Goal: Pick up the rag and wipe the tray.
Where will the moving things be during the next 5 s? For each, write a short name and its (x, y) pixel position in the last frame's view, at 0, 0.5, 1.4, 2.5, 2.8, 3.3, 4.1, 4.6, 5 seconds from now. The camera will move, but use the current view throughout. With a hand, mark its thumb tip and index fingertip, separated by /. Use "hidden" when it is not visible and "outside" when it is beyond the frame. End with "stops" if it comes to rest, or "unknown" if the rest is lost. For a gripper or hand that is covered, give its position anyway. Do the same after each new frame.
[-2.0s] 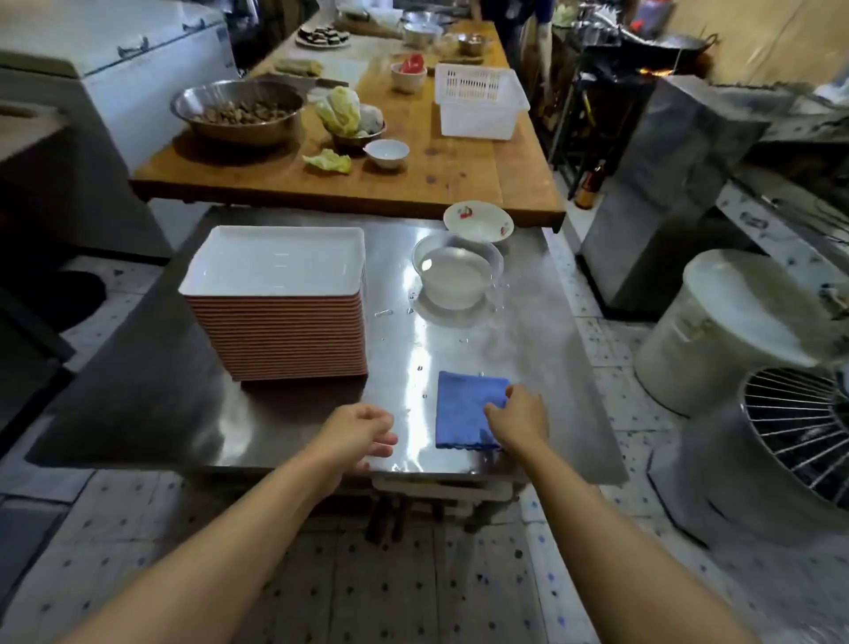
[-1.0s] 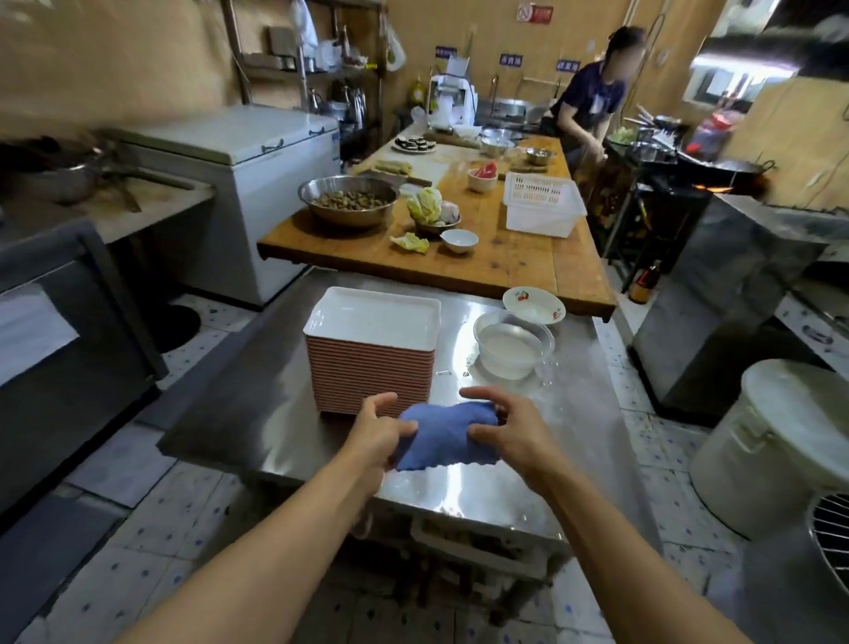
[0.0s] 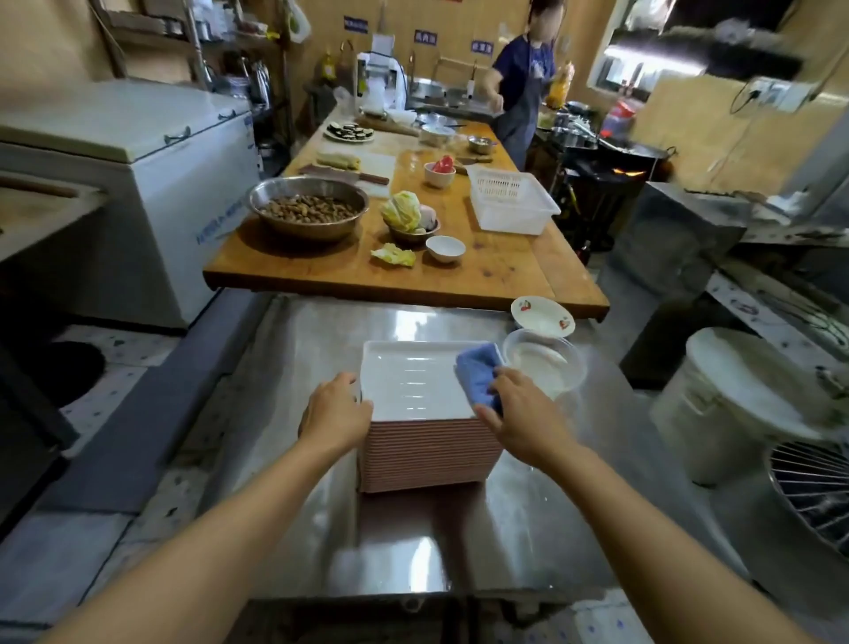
blue rag: (479, 374) (440, 389) (469, 341) (383, 387) (399, 400) (472, 353) (547, 393) (574, 398) (578, 357)
red and white rectangular tray: (430, 381) (430, 381) (430, 381) (430, 381) (430, 381) (430, 381) (430, 381) (441, 380) (465, 337)
left hand: (364, 399)/(354, 376) (363, 403)/(362, 375) (365, 407)/(366, 380) (363, 401)/(364, 376) (362, 406)/(362, 378) (366, 405)/(370, 370) (412, 390)/(396, 365) (452, 424)/(461, 419) (461, 328)/(452, 327)
right hand: (478, 397)/(488, 388) (449, 407)/(436, 402) (468, 347)/(467, 342) (400, 395)/(375, 388) (410, 424)/(401, 412) (473, 367)/(465, 354) (553, 383)/(546, 380) (581, 392)/(578, 389) (582, 349)/(590, 345)

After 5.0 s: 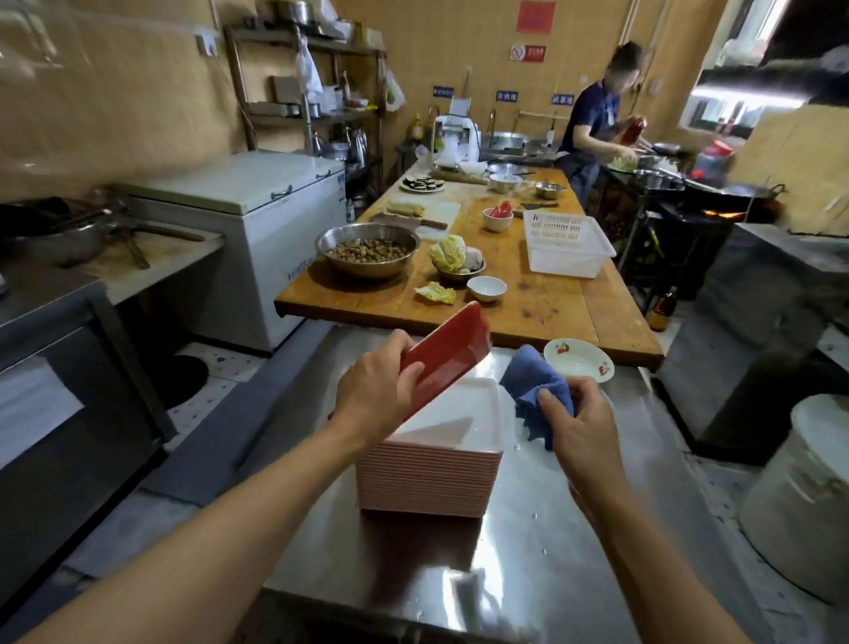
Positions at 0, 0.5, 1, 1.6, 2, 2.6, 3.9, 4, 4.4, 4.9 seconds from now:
blue rag: (536, 390) (299, 312) (299, 333) (386, 392) (450, 414) (355, 328) (238, 400) (231, 408) (332, 370) (332, 402)
red and white rectangular tray: (435, 364) (302, 394) (258, 397) (338, 349) (368, 396) (363, 379) (319, 361) (308, 371) (243, 382) (174, 394)
left hand: (422, 354)/(416, 352) (262, 351)/(265, 356) (200, 356)/(209, 360) (275, 330)/(286, 323) (314, 340)/(291, 268) (330, 371)/(327, 314) (220, 340)/(280, 358) (221, 347)/(260, 362) (150, 360)/(182, 357) (130, 386)/(139, 381)
right hand: (542, 383)/(546, 379) (278, 306)/(298, 292) (281, 303)/(312, 270) (365, 359)/(402, 319) (411, 408)/(423, 347) (325, 312)/(336, 250) (213, 439)/(231, 368) (206, 422)/(230, 352) (321, 350)/(342, 312) (349, 371)/(328, 385)

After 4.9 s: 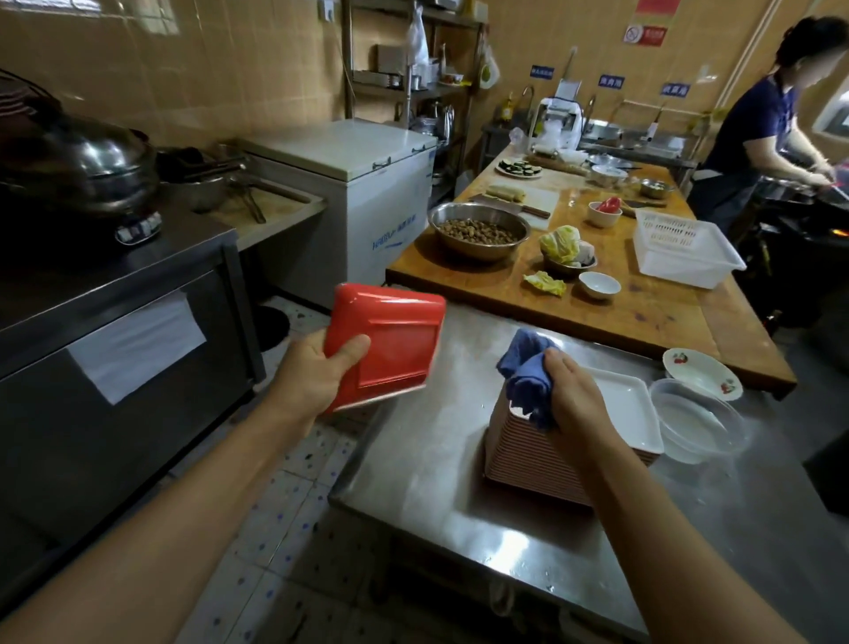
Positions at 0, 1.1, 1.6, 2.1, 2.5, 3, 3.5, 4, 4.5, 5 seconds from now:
blue rag: (528, 376) (565, 428) (583, 399) (530, 389) (553, 371) (637, 416) (526, 410) (527, 381) (616, 406) (608, 428)
red and white rectangular tray: (382, 345) (413, 438) stops
left hand: (365, 333)/(368, 329) (428, 492)/(436, 459) (497, 399)/(489, 379) (510, 389)/(510, 364) (510, 395)/(512, 373) (507, 394)/(509, 373) (506, 388)/(513, 373) (513, 391)/(516, 373) (509, 394)/(509, 376) (509, 395)/(509, 378)
right hand: (548, 349)/(525, 360) (582, 399)/(557, 410) (596, 370)/(597, 375) (524, 393)/(518, 374) (549, 377)/(548, 361) (640, 422)/(636, 433) (520, 429)/(514, 398) (522, 387)/(523, 360) (610, 418)/(608, 400) (621, 451)/(602, 424)

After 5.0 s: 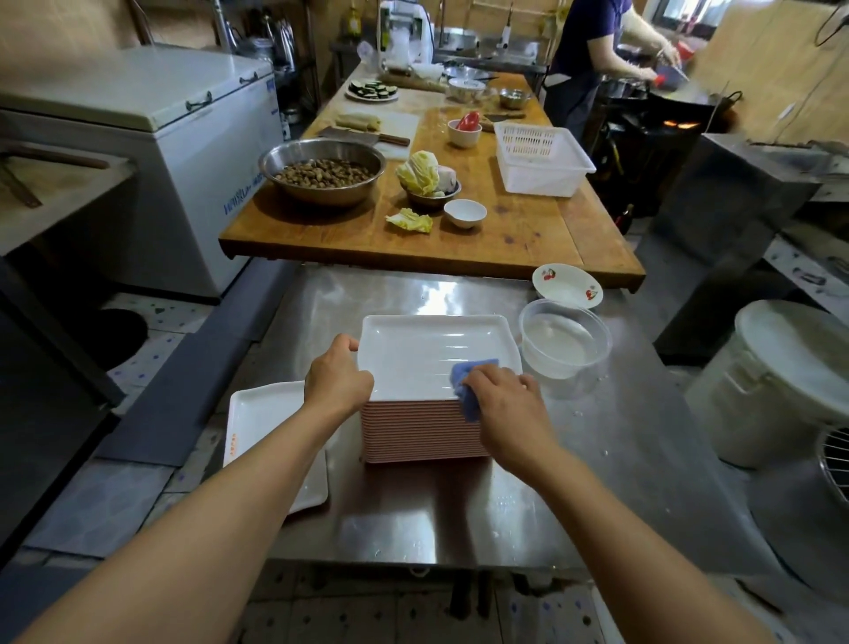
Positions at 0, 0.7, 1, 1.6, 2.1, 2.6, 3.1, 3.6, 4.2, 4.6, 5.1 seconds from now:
blue rag: (471, 384) (541, 391) (562, 401) (528, 309) (352, 248) (443, 268) (467, 367) (530, 362) (419, 262) (481, 279) (453, 314)
red and white rectangular tray: (439, 357) (439, 356) (445, 354) (431, 308) (352, 361) (375, 350) (411, 321) (440, 345) (430, 343) (383, 325) (390, 312)
left hand: (362, 373)/(360, 352) (442, 394)/(442, 385) (440, 398)/(441, 395) (396, 293)/(393, 298) (297, 325)/(309, 332) (308, 319)/(324, 322) (335, 304)/(353, 303) (434, 314)/(417, 213) (391, 310)/(377, 254) (325, 308)/(321, 268) (344, 291)/(335, 305)
right hand: (487, 405)/(464, 381) (538, 380)/(536, 379) (559, 385)/(560, 379) (527, 302)/(525, 282) (336, 257)/(334, 189) (436, 257)/(464, 188) (441, 338)/(462, 301) (487, 374)/(487, 308) (402, 266)/(408, 178) (470, 286)/(474, 215) (421, 370)/(437, 294)

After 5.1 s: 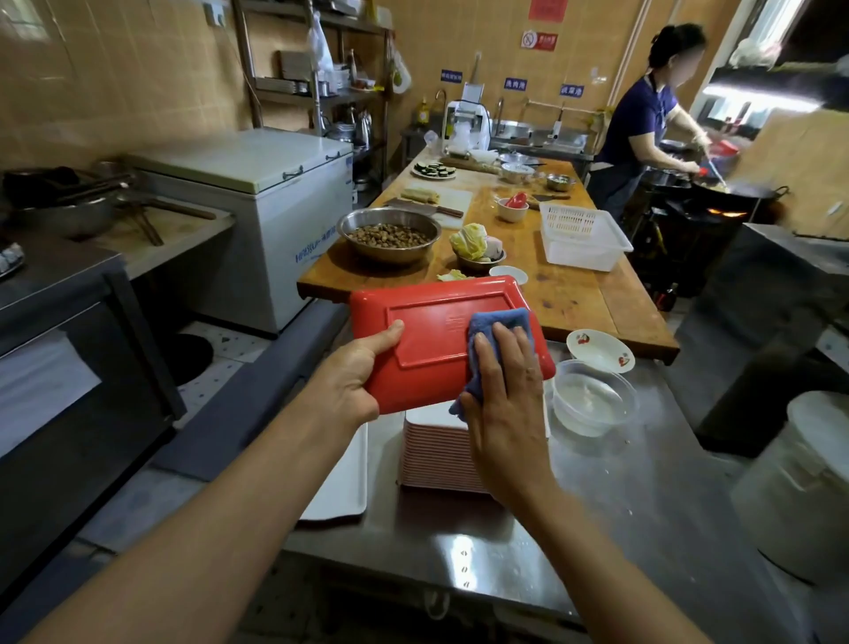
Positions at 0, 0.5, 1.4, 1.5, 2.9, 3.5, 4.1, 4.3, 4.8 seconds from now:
blue rag: (494, 348) (392, 348) (422, 366) (418, 377) (436, 410) (446, 373) (464, 370) (515, 381) (478, 420)
red and white rectangular tray: (448, 340) (426, 348) (300, 359) (286, 364) (325, 457) stops
left hand: (416, 323)/(407, 333) (380, 333)/(393, 344) (244, 346)/(253, 343) (253, 356)/(254, 352) (342, 513)/(332, 480) (409, 395)/(398, 374) (416, 413)/(414, 377) stops
right hand: (465, 387)/(483, 332) (374, 368)/(379, 319) (423, 354)/(426, 351) (417, 360)/(422, 359) (439, 390)/(438, 387) (442, 363)/(442, 354) (457, 380)/(458, 362) (511, 390)/(510, 375) (481, 430)/(470, 425)

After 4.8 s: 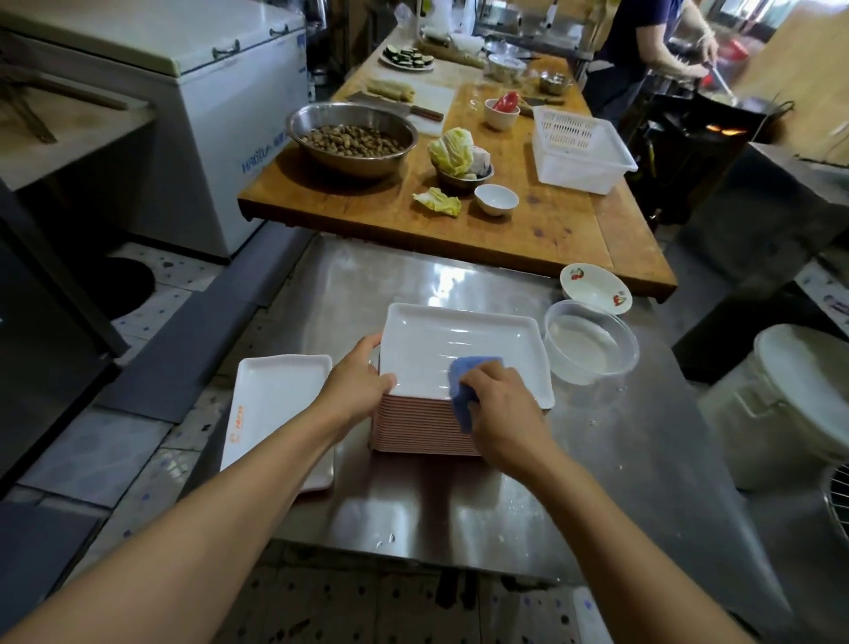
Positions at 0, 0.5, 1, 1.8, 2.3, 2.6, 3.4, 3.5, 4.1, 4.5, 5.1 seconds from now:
blue rag: (470, 386) (406, 333) (406, 378) (433, 356) (538, 386) (600, 391) (632, 328) (625, 296) (494, 256) (548, 304) (617, 383)
red and white rectangular tray: (464, 355) (464, 355) (464, 355) (464, 355) (464, 355) (468, 355) (501, 291) (478, 310) (435, 360) (481, 283) (530, 335)
left hand: (391, 373)/(389, 332) (384, 356)/(392, 326) (376, 368)/(388, 329) (384, 366)/(390, 334) (386, 358)/(379, 336) (473, 414)/(468, 395) (468, 274)/(465, 279) (440, 279)/(441, 289) (383, 307)/(395, 314) (415, 249)/(427, 244) (519, 285)/(468, 133)
right hand: (473, 398)/(459, 391) (400, 344)/(400, 316) (405, 403)/(391, 375) (435, 383)/(421, 376) (557, 407)/(542, 407) (599, 392)/(598, 386) (628, 311)/(636, 307) (618, 286)/(632, 281) (479, 275)/(481, 206) (525, 307)/(582, 240) (572, 391)/(598, 320)

